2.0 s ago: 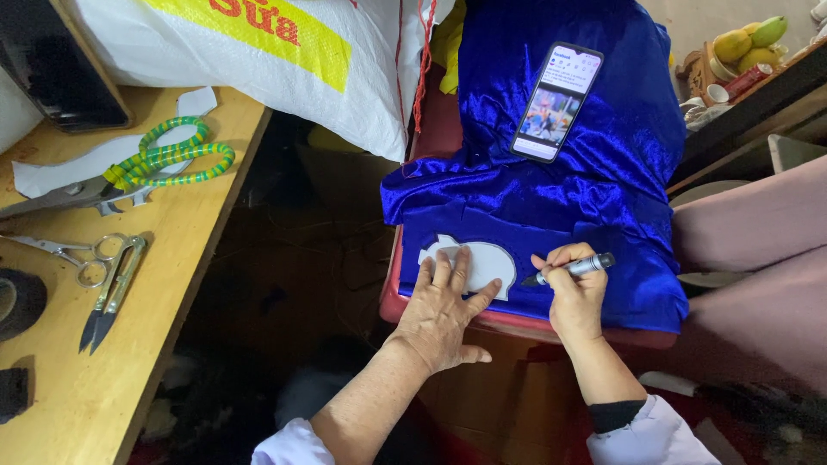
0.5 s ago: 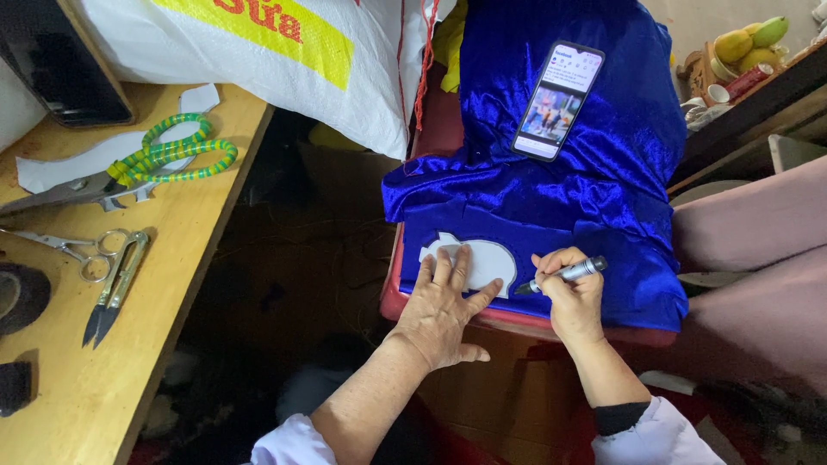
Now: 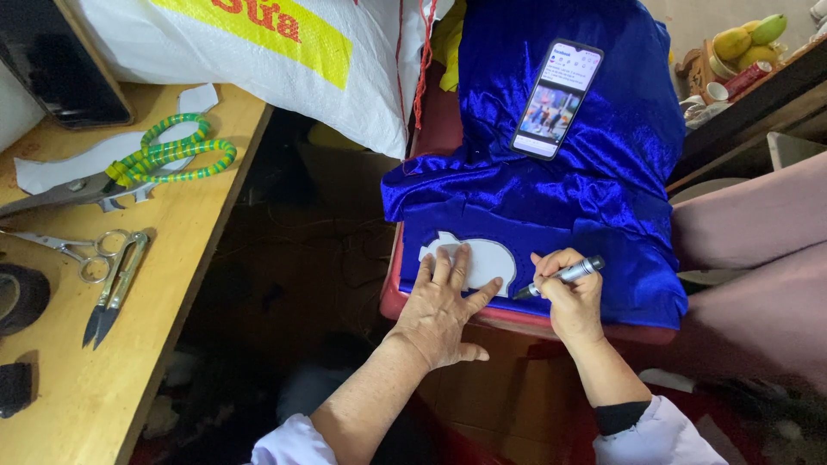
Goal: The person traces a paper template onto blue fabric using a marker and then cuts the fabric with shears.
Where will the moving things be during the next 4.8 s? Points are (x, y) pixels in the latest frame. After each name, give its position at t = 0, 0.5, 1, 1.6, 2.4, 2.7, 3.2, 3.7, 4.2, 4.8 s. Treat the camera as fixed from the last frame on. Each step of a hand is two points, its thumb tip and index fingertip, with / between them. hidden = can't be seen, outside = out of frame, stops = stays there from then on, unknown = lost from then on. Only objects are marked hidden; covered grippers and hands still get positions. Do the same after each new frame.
silver marker pen: (561, 276) (557, 281) (561, 278) (550, 277) (523, 285) (519, 288) (522, 291) stops
left hand: (487, 361)/(497, 281) (486, 361)/(497, 282) (489, 361)/(497, 280) (480, 326)/(468, 271) (452, 295)/(467, 274) stops
right hand: (533, 276)/(546, 280) (531, 286)/(540, 284) (534, 282)/(545, 281) (522, 275)/(535, 272) (496, 283)/(509, 281) (493, 285)/(507, 283) (493, 291)/(507, 290) (495, 285)/(507, 284) (499, 286)/(512, 284) (502, 286)/(513, 286)

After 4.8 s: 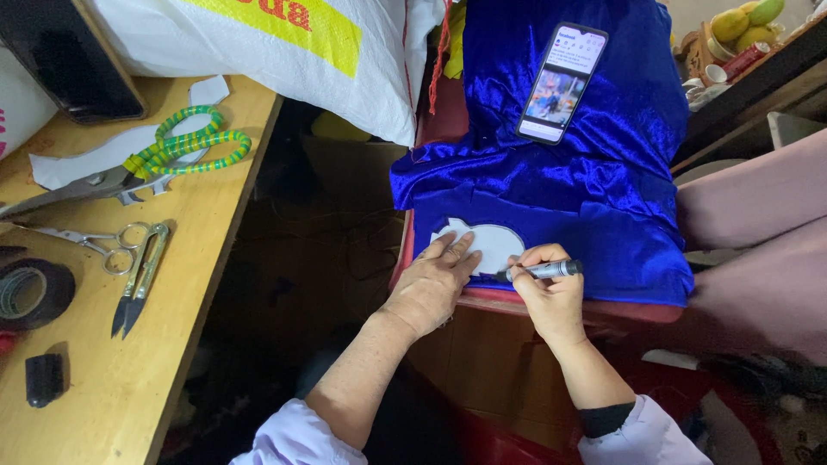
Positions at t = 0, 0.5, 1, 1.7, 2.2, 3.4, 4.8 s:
silver marker pen: (538, 271) (546, 271) (545, 274) (547, 264) (519, 266) (502, 265) (506, 270)
left hand: (465, 281)/(477, 260) (465, 281)/(477, 260) (465, 281)/(477, 260) (467, 281)/(478, 259) (435, 275)/(470, 244) (439, 277)/(463, 235) (434, 278)/(463, 232)
right hand: (513, 269)/(525, 268) (520, 267)/(532, 267) (518, 271)/(531, 272) (518, 261)/(533, 259) (495, 263)/(509, 260) (473, 267)/(487, 258) (476, 274)/(485, 267)

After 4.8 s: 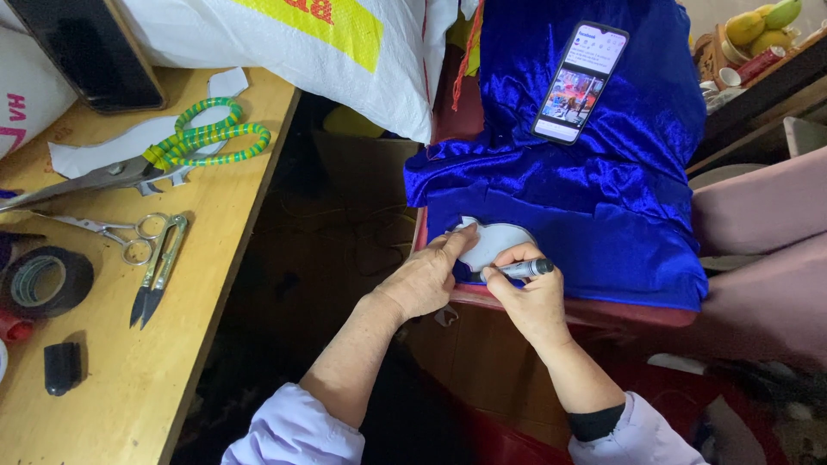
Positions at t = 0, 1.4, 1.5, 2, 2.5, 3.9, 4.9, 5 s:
silver marker pen: (519, 270) (519, 216) (502, 216) (486, 221) (486, 227) (480, 227) (476, 221) (476, 221)
left hand: (447, 277)/(477, 231) (547, 307)/(500, 265) (544, 307)/(498, 265) (545, 307)/(501, 260) (546, 313)/(503, 262) stops
right hand: (489, 273)/(499, 267) (497, 224)/(502, 214) (483, 232)/(486, 216) (472, 241)/(475, 227) (472, 249)/(472, 241) (466, 244)/(468, 236) (464, 238)/(466, 227) (463, 239)/(465, 227)

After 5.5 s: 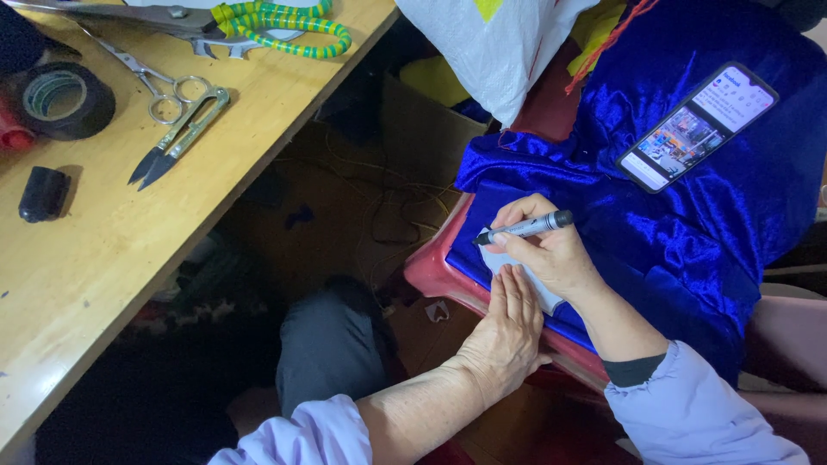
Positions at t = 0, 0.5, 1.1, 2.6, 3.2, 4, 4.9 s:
silver marker pen: (523, 227) (527, 223) (529, 222) (539, 214) (541, 217) (544, 215) (633, 225)
left hand: (554, 357)/(531, 282) (553, 357)/(532, 282) (555, 348)/(532, 292) (551, 354)/(535, 294) (550, 354)/(538, 294) (549, 351)/(536, 293) (547, 356)/(531, 300)
right hand: (498, 239)/(508, 228) (502, 230)/(513, 218) (504, 230)/(515, 219) (513, 218)/(525, 208) (517, 217)/(530, 209) (518, 215)/(531, 207) (602, 221)/(622, 215)

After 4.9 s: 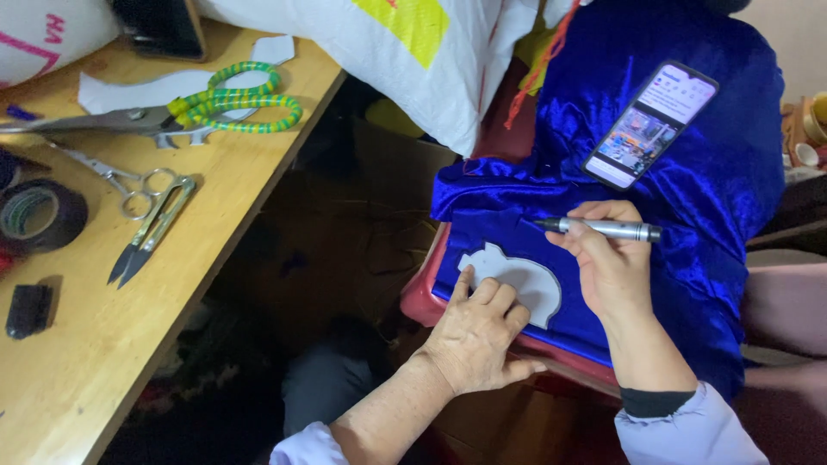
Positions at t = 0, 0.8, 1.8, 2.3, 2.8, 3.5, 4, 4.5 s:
silver marker pen: (600, 229) (632, 271) (603, 255) (658, 278) (652, 281) (648, 282) stops
pig-shaped paper template: (513, 283) (521, 283) (522, 274) (526, 276) (528, 280) (526, 277) (412, 282) (479, 430)
left hand: (542, 370)/(518, 316) (539, 326)/(517, 295) (508, 312)/(519, 287) (536, 324)/(520, 282) (532, 328)/(517, 282) (506, 298)/(508, 284) (391, 299)/(393, 292) (447, 418)/(454, 419)
right hand: (571, 228)/(588, 220) (608, 270)/(624, 262) (591, 251)/(608, 247) (643, 269)/(663, 272) (636, 272)/(656, 276) (633, 272)/(652, 276) stops

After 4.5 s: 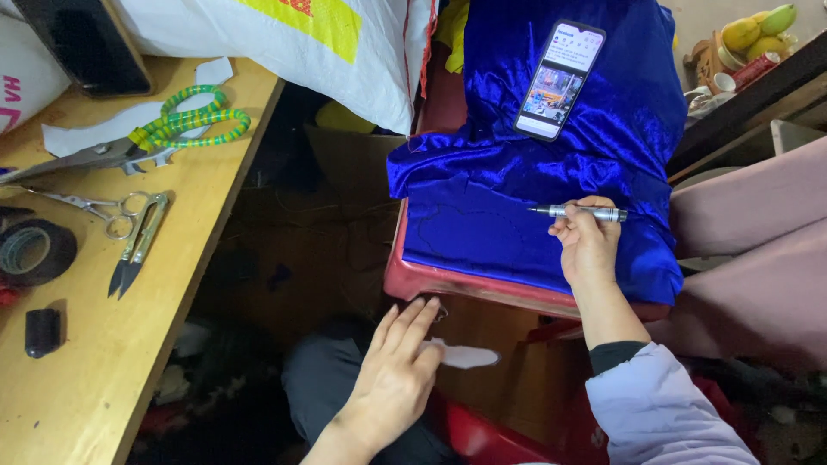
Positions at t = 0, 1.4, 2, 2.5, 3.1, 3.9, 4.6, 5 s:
silver marker pen: (579, 212) (542, 199) (407, 269) (327, 400) (363, 390) (306, 452) (260, 454) (151, 446)
pig-shaped paper template: (452, 354) outside outside outside stops
black marker cap: (43, 332) (43, 332) (43, 332) (43, 332) (187, 432) outside outside outside
left hand: (430, 358)/(435, 357) outside (49, 388)/outside (36, 339)/(26, 321) (197, 443)/(183, 420) outside outside outside/(74, 460)
right hand: (569, 210)/(581, 206) (533, 200)/(544, 198) (397, 277)/(403, 259) (317, 415)/(329, 402) (369, 405)/(376, 369) outside/(311, 443) outside/(253, 440) (214, 349)/(192, 335)

